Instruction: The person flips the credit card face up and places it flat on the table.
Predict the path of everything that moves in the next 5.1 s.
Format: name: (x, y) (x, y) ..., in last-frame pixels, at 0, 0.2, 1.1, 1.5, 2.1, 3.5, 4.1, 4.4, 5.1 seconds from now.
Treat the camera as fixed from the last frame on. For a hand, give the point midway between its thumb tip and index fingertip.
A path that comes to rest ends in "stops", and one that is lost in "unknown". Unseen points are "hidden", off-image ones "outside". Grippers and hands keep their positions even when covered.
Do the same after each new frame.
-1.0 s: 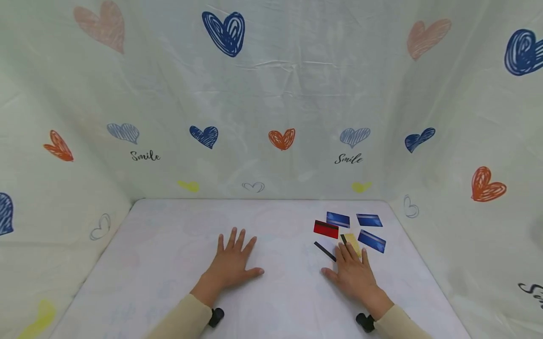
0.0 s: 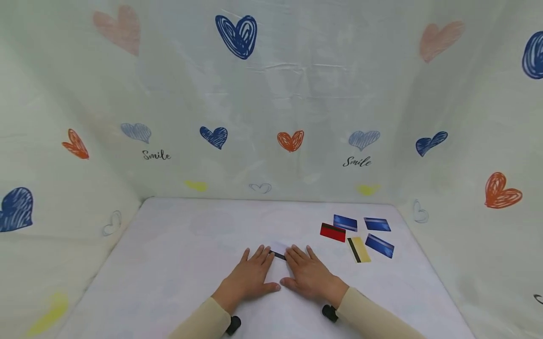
silver-white card: (281, 251) (269, 251) (261, 253) (261, 253) (261, 253) (261, 242) (262, 241) (257, 240) (254, 240)
left hand: (274, 273) (263, 276) (249, 257) (250, 257) (250, 258) (255, 243) (257, 245) (247, 244) (241, 244)
right hand: (281, 271) (270, 269) (270, 256) (268, 256) (269, 257) (263, 250) (259, 249) (263, 242) (259, 242)

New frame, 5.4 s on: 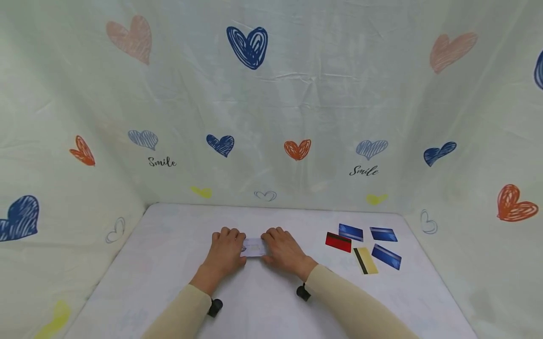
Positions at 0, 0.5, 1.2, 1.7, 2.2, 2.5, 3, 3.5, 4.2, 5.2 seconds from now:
silver-white card: (253, 248) (248, 247) (247, 247) (245, 248) (245, 246) (236, 245) stops
red VIP card: (339, 242) (339, 242) (339, 242) (339, 242) (339, 242) (339, 242) (339, 242) (339, 242) (339, 241) (306, 252)
left hand: (241, 250) (235, 250) (233, 251) (233, 251) (240, 266) (235, 267) stops
right hand: (260, 249) (255, 249) (253, 249) (253, 249) (251, 261) (242, 260) (252, 259) (299, 254) (338, 257) (308, 269)

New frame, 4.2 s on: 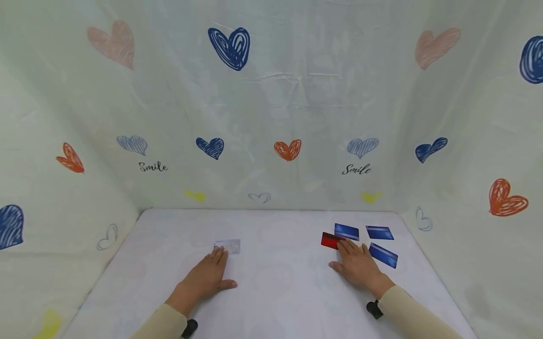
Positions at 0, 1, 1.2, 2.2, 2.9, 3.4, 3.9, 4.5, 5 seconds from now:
red VIP card: (333, 241) (301, 253) (289, 258) (271, 270) (270, 270) (270, 271) (270, 265) (271, 253) (264, 255)
left hand: (226, 271) (230, 269) (247, 272) (262, 275) (261, 275) (257, 274) (260, 266) (271, 258) (263, 262)
right hand: (333, 257) (303, 270) (290, 276) (277, 275) (276, 275) (276, 275) (275, 270) (269, 260) (272, 258)

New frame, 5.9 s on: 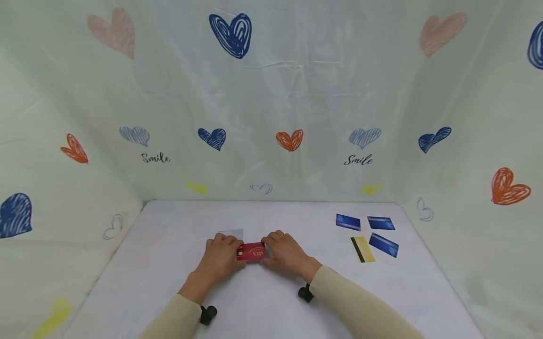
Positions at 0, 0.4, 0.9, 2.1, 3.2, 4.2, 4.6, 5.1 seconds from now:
red VIP card: (251, 251) (235, 255) (228, 254) stops
blue card: (348, 222) (348, 222) (348, 222) (348, 222) (348, 221) (299, 236) (282, 248) (278, 252)
left hand: (240, 257) (224, 260) (218, 259) (222, 270) (223, 270) (269, 264) (277, 267) (269, 258)
right hand: (259, 254) (244, 257) (237, 257) (235, 266) (334, 233) (299, 250) (282, 265) (285, 256)

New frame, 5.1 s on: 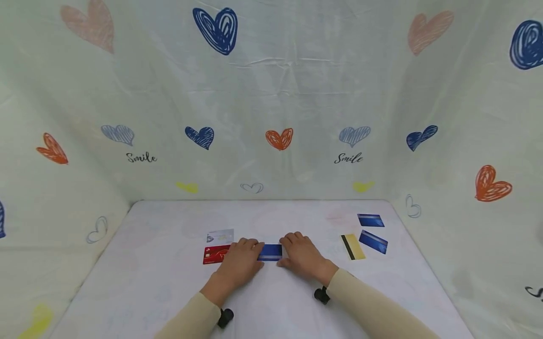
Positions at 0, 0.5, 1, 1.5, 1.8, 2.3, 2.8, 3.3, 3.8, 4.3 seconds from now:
blue card: (269, 252) (269, 252) (268, 253) (268, 250) (267, 249) (266, 242) (265, 239) (267, 246) (265, 242) (257, 235)
left hand: (260, 258) (258, 256) (256, 257) (257, 252) (260, 251) (262, 247) (261, 246) (258, 251) (252, 246) (245, 239)
right hand: (276, 256) (275, 256) (274, 256) (273, 255) (270, 255) (266, 251) (265, 249) (273, 248) (272, 245) (263, 236)

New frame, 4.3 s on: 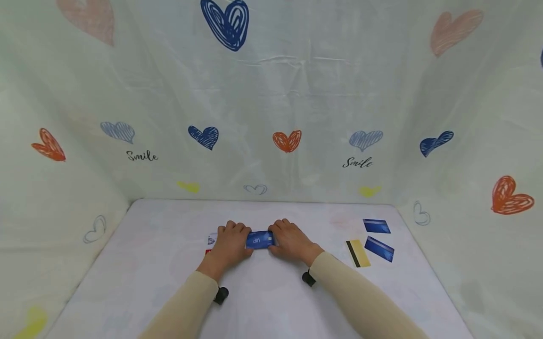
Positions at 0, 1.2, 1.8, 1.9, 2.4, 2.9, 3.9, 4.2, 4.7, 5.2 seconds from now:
gold card with black stripe: (358, 253) (358, 253) (358, 253) (358, 253) (358, 253) (358, 250) (300, 254) (282, 263) (274, 271) (273, 271)
left hand: (248, 243) (256, 262) (253, 262) (253, 262) (252, 263) (252, 262) (254, 263) (267, 273) (268, 293) (261, 281)
right hand: (267, 241) (263, 251) (258, 251) (258, 251) (280, 254) (343, 262) (298, 275) (283, 282) (281, 284) (280, 275)

